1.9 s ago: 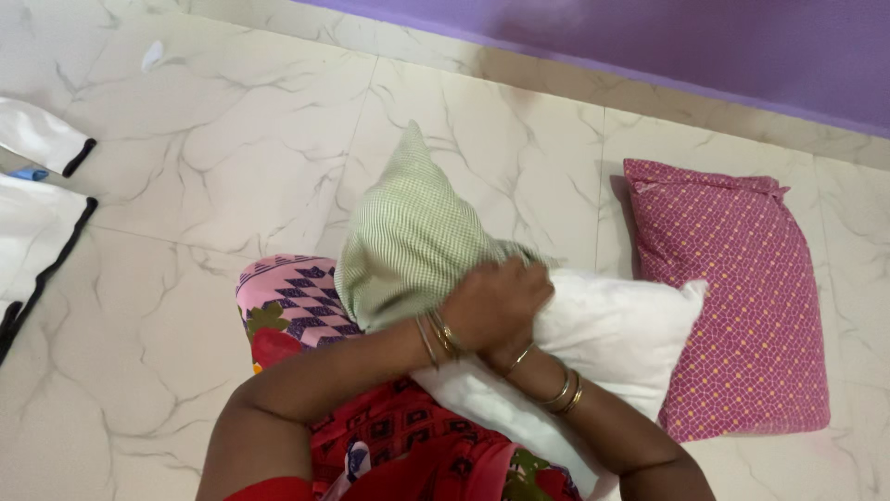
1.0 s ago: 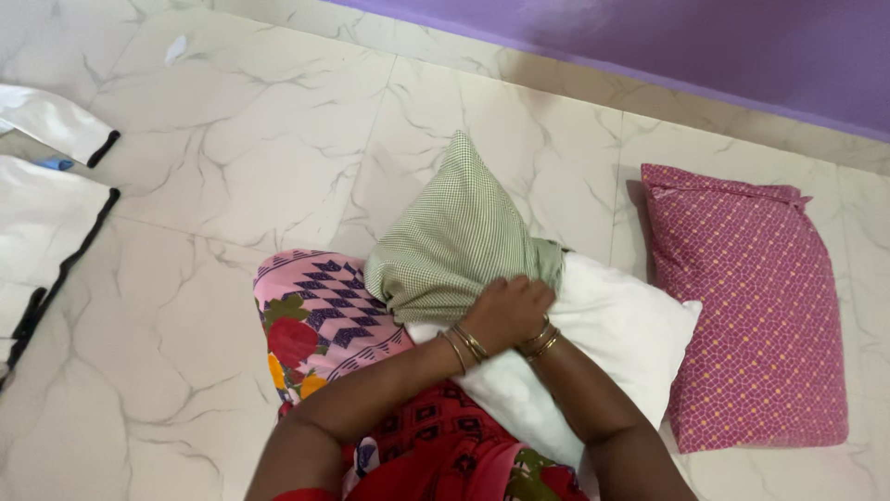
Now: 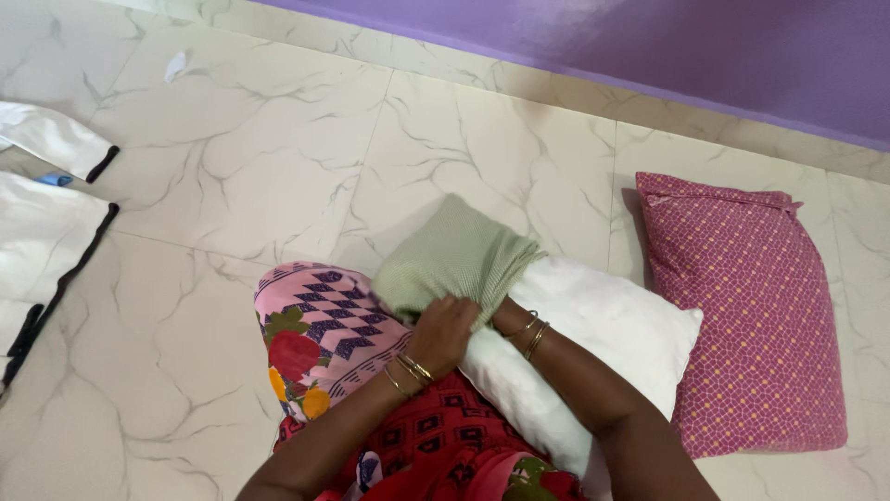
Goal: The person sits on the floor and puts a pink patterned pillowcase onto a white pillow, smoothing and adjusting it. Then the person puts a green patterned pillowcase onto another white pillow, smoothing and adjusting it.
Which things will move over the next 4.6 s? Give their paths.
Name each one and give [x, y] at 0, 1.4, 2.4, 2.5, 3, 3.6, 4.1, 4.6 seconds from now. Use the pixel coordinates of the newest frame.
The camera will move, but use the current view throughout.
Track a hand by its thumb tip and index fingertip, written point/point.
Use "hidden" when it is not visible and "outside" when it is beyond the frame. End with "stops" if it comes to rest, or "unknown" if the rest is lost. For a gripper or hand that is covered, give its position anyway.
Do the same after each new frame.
green checked pillowcase: [453, 259] [460, 233] [441, 262] [442, 262] [434, 264] [429, 272] [453, 220] [433, 225]
left hand: [460, 318]/[470, 306] [355, 148]/[356, 151] [430, 205]/[426, 207] [426, 203]/[422, 205] [400, 200]/[396, 200] [444, 250]/[442, 251] [484, 300]/[469, 261] [421, 259]/[420, 237]
right hand: [437, 291]/[434, 276] [497, 209]/[483, 198] [446, 253]/[430, 244] [446, 250]/[431, 241] [438, 249]/[424, 239] [429, 257]/[413, 247] [472, 214]/[458, 207] [434, 310]/[433, 254]

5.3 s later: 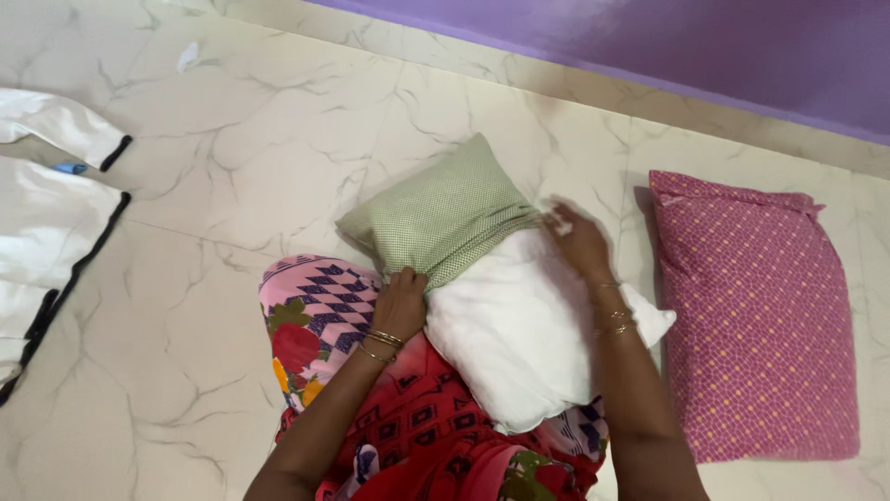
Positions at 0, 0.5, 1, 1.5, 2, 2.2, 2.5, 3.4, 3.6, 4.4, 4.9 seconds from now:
green checked pillowcase: [439, 212] [424, 205] [419, 197] [461, 219] [450, 218] [455, 223] [481, 200] [466, 187] [465, 189] [486, 178] [481, 181]
white pillow: [517, 320] [501, 316] [495, 336] [514, 337] [532, 325] [547, 322] [542, 314] [500, 301] [497, 300] [490, 290] [482, 288]
left hand: [416, 296]/[420, 284] [455, 256]/[449, 219] [504, 245]/[505, 225] [466, 288]/[474, 277] [454, 291]/[449, 279] [481, 311]/[481, 298] [448, 284]/[450, 269] [439, 266]/[454, 225] [481, 241]/[495, 214] [446, 278]/[465, 249] [471, 314]/[486, 300]
right hand: [545, 221]/[552, 206] [515, 272]/[529, 233] [484, 304]/[478, 270] [550, 284]/[557, 276] [439, 370]/[458, 310] [456, 329]/[467, 314] [541, 253]/[547, 238] [560, 315]/[587, 302] [527, 313]/[549, 282] [529, 270]/[536, 256] [524, 277]/[539, 277]

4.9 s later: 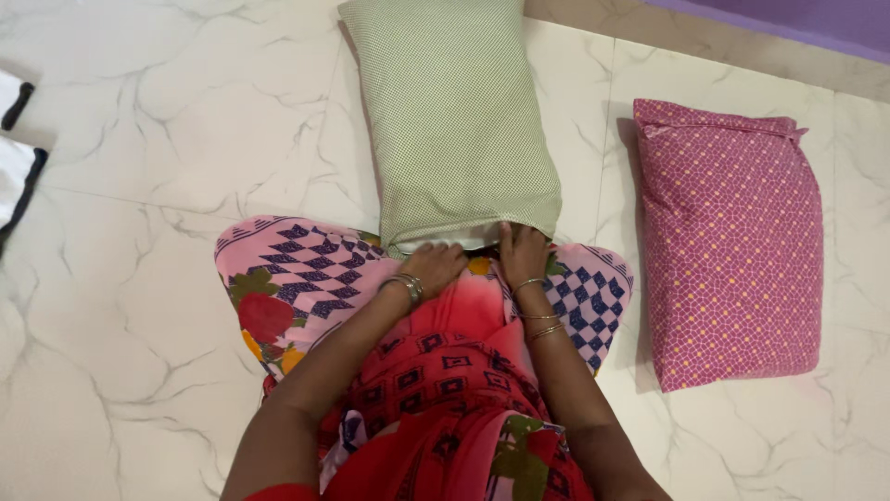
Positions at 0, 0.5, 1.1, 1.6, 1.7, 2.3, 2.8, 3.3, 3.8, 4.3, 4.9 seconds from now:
green checked pillowcase: [452, 114] [428, 115] [437, 118] [434, 120] [433, 120] [431, 124] [434, 121] [443, 127] stops
left hand: [448, 265]/[463, 250] [398, 228]/[388, 199] [396, 240]/[391, 206] [399, 246]/[401, 204] [398, 246]/[401, 202] [403, 242]/[400, 202] [424, 237]/[423, 229] [356, 209]/[347, 193] [364, 190]/[360, 191] [371, 189]/[357, 191] [362, 177]/[359, 177]
right hand: [504, 224]/[519, 222] [467, 253]/[476, 248] [438, 254]/[435, 225] [455, 241]/[464, 214] [456, 237]/[464, 215] [464, 244]/[465, 240] [449, 256]/[450, 242] [516, 231]/[527, 221] [544, 216]/[538, 213] [534, 202]/[532, 197] [532, 220]/[522, 205]

